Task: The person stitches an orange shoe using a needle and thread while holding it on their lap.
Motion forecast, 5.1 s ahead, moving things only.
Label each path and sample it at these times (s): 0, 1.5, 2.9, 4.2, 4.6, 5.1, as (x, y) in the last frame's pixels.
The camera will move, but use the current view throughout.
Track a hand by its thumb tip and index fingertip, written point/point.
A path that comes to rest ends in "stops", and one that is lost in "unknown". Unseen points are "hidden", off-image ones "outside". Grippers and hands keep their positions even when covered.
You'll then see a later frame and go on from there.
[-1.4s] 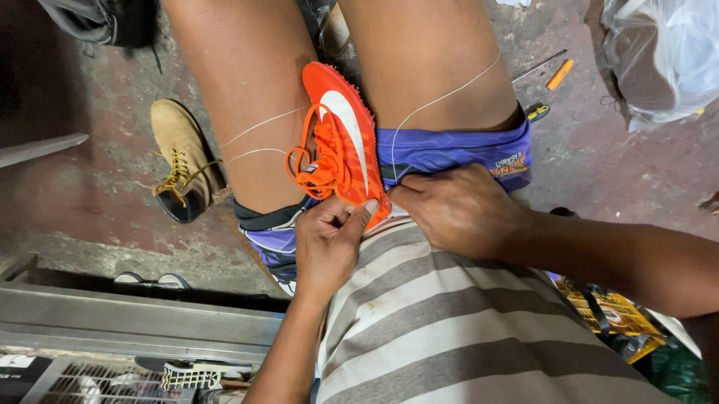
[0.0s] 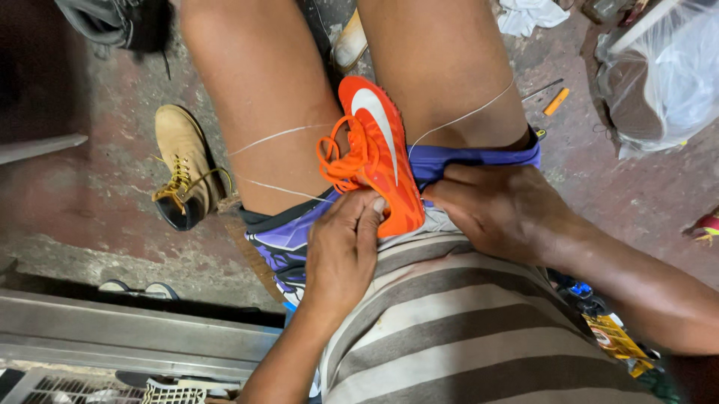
orange spiked running shoe: (379, 157) (374, 159) (373, 138) (377, 145) stops
wooden-handled stitching awl: hidden (426, 206) hidden (457, 193) (457, 182) (455, 184)
white thread: (416, 143) (410, 139) (419, 134) (415, 191) (416, 186) (417, 182)
left hand: (374, 203)/(379, 198) (380, 215)/(367, 220) (436, 208)/(432, 192) (407, 192)/(401, 189) (414, 196)/(407, 180) (406, 184)/(404, 180)
right hand: (447, 206)/(434, 199) (436, 215)/(455, 211) (458, 207)/(493, 202) (415, 202)/(419, 190) (421, 187)/(425, 181) (421, 190)/(427, 183)

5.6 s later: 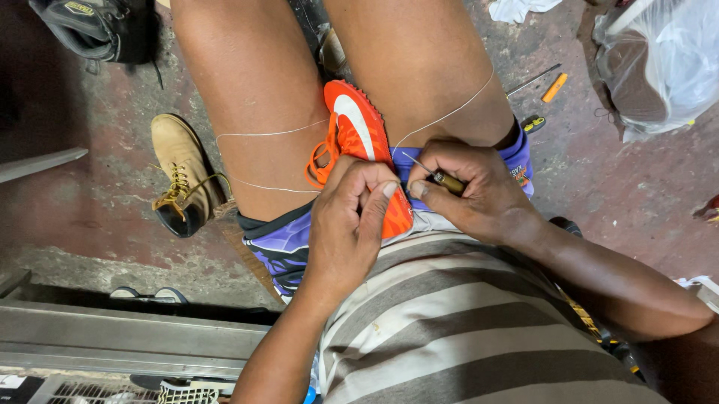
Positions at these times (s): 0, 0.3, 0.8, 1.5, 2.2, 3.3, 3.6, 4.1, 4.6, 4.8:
wooden-handled stitching awl: (443, 180) (443, 180) (444, 176) (443, 176) (438, 191) (438, 188) (446, 177) (425, 162) (425, 183) (424, 181)
left hand: (391, 185)/(390, 182) (391, 183)/(390, 183) (396, 186)/(394, 180) (402, 196)/(396, 186) (396, 195)/(390, 188) (398, 195)/(393, 189) (401, 189)/(393, 187) stops
right hand: (416, 191)/(420, 188) (410, 191)/(413, 180) (418, 190)/(424, 186) (415, 186)/(417, 182) (412, 201)/(417, 192) (414, 201)/(417, 189) (417, 192)/(415, 179) (429, 175)/(422, 172) (452, 195)/(433, 174) (450, 193)/(432, 171)

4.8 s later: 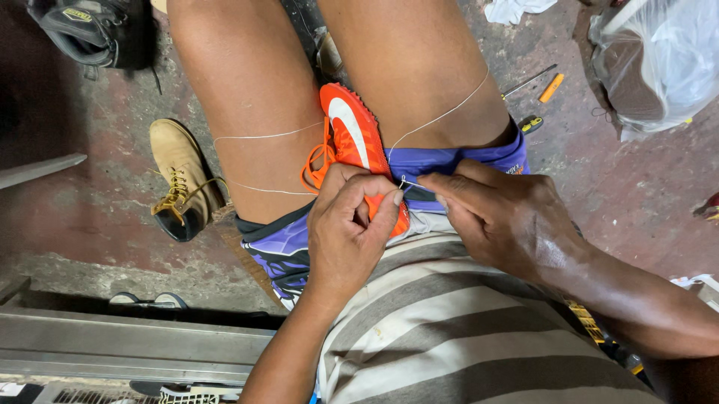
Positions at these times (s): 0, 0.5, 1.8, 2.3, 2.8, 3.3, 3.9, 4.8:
wooden-handled stitching awl: (422, 187) (426, 188) (429, 189) (428, 190) (429, 191) (431, 198) (429, 201) (420, 189)
white thread: (402, 182) hidden (406, 185) (404, 186) (404, 188) (407, 193) (396, 151) (405, 186)
right hand: (449, 199)/(430, 178) (453, 200)/(435, 179) (460, 203)/(437, 181) (449, 200)/(432, 178) (445, 198)/(427, 180) (450, 204)/(430, 186) (457, 214)/(437, 190) (454, 210)/(435, 183)

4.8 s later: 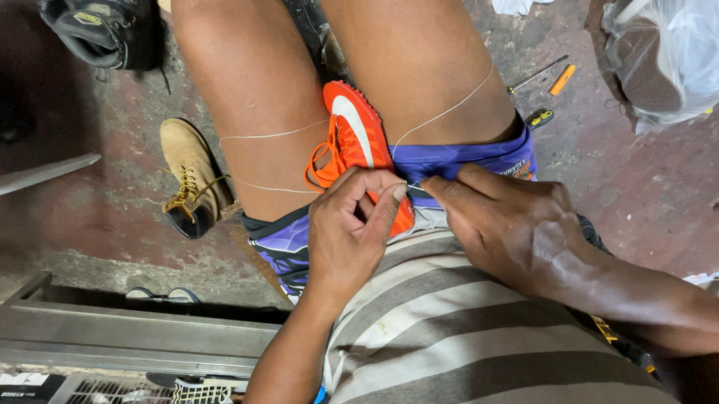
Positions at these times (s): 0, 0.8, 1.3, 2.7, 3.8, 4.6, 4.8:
orange spiked running shoe: (359, 150) (361, 151) (359, 151) (359, 148) (371, 165) (362, 170) (367, 177)
wooden-handled stitching awl: (419, 187) (456, 196) (440, 193) (442, 192) (443, 196) (444, 205) (453, 202)
white thread: (404, 184) (411, 194) (414, 202) (415, 206) (404, 216) stops
left hand: (401, 188)/(396, 186) (404, 197)/(399, 194) (408, 202)/(402, 197) (405, 208)/(401, 199) (371, 213)/(372, 197) (350, 226)/(353, 194) (335, 225)/(344, 183)
right hand: (454, 208)/(434, 180) (428, 197)/(424, 182) (425, 197)/(426, 184) (428, 204)/(426, 189) (425, 208)/(409, 183) (420, 223)/(414, 204) (430, 219)/(431, 217)

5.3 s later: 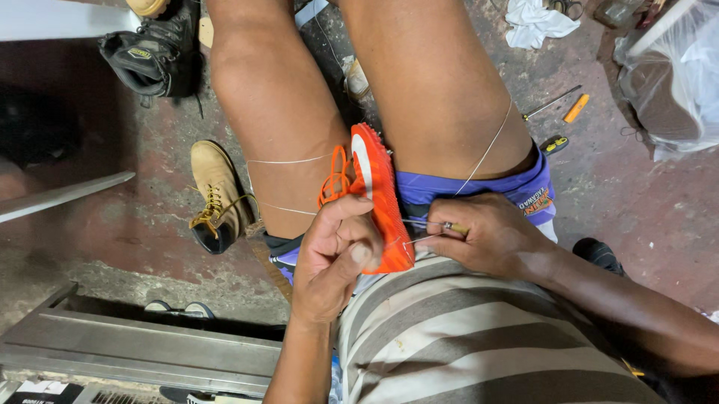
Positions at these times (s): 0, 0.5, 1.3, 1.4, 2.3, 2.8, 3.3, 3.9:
orange spiked running shoe: (381, 195) (366, 191) (369, 186) (373, 187) (385, 189) (379, 193) (375, 184) (375, 184)
wooden-handled stitching awl: (452, 228) (471, 230) (461, 251) (460, 254) (458, 222) (447, 225) stops
white thread: (413, 241) (425, 261) (420, 250) (426, 252) (439, 201) (304, 229) (282, 233) (284, 168)
left hand: (368, 249)/(371, 205) (430, 278)/(419, 200) (449, 275)/(409, 177) (447, 270)/(410, 177) (356, 240)/(341, 235) (363, 245)/(343, 268) (266, 259)/(254, 297) (391, 227)/(388, 208)
right hand: (426, 247)/(438, 234) (442, 252)/(447, 243) (515, 230)/(503, 200) (479, 255)/(465, 225) (428, 256)/(421, 185) (417, 261)/(404, 192) (409, 258)/(396, 190) (418, 260)/(404, 182)

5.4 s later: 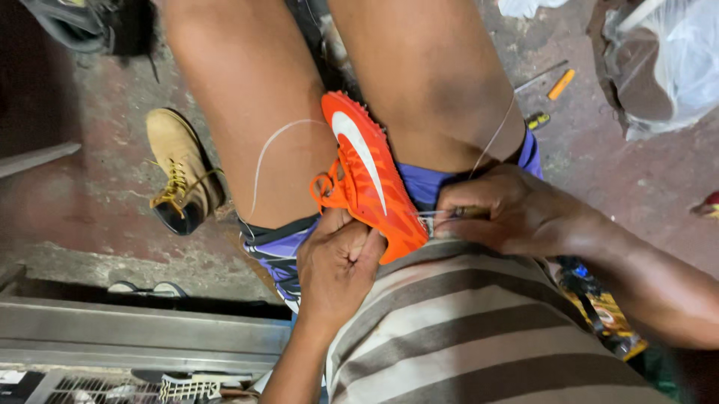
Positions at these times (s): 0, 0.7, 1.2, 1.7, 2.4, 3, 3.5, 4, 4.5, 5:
orange spiked running shoe: (371, 180) (378, 176) (373, 174) (364, 169) (363, 165) (357, 184) (354, 187) (356, 178) (361, 176) (361, 175)
wooden-handled stitching awl: (463, 212) (502, 174) (439, 171) (408, 143) (428, 153) (485, 250) (441, 249) (416, 228) (420, 217) (411, 221)
white thread: (433, 214) (448, 201) (463, 145) (472, 139) (469, 129) (442, 199) stops
left hand: (380, 232)/(365, 248) (389, 234)/(373, 234) (396, 231)/(382, 236) (388, 226)/(383, 223) (386, 223)/(376, 222) (378, 249)/(380, 234) (388, 244)/(389, 229) (393, 232)/(377, 245) (399, 232)/(384, 246) (384, 232)/(385, 223)
right hand: (442, 233)/(441, 220) (481, 177)/(470, 198) (423, 178)/(429, 198) (384, 142)/(398, 164) (411, 160)/(416, 180) (461, 246)/(440, 226) (447, 253)/(423, 235) (461, 250)/(428, 224) (462, 252)/(427, 212) (457, 247)/(419, 215)

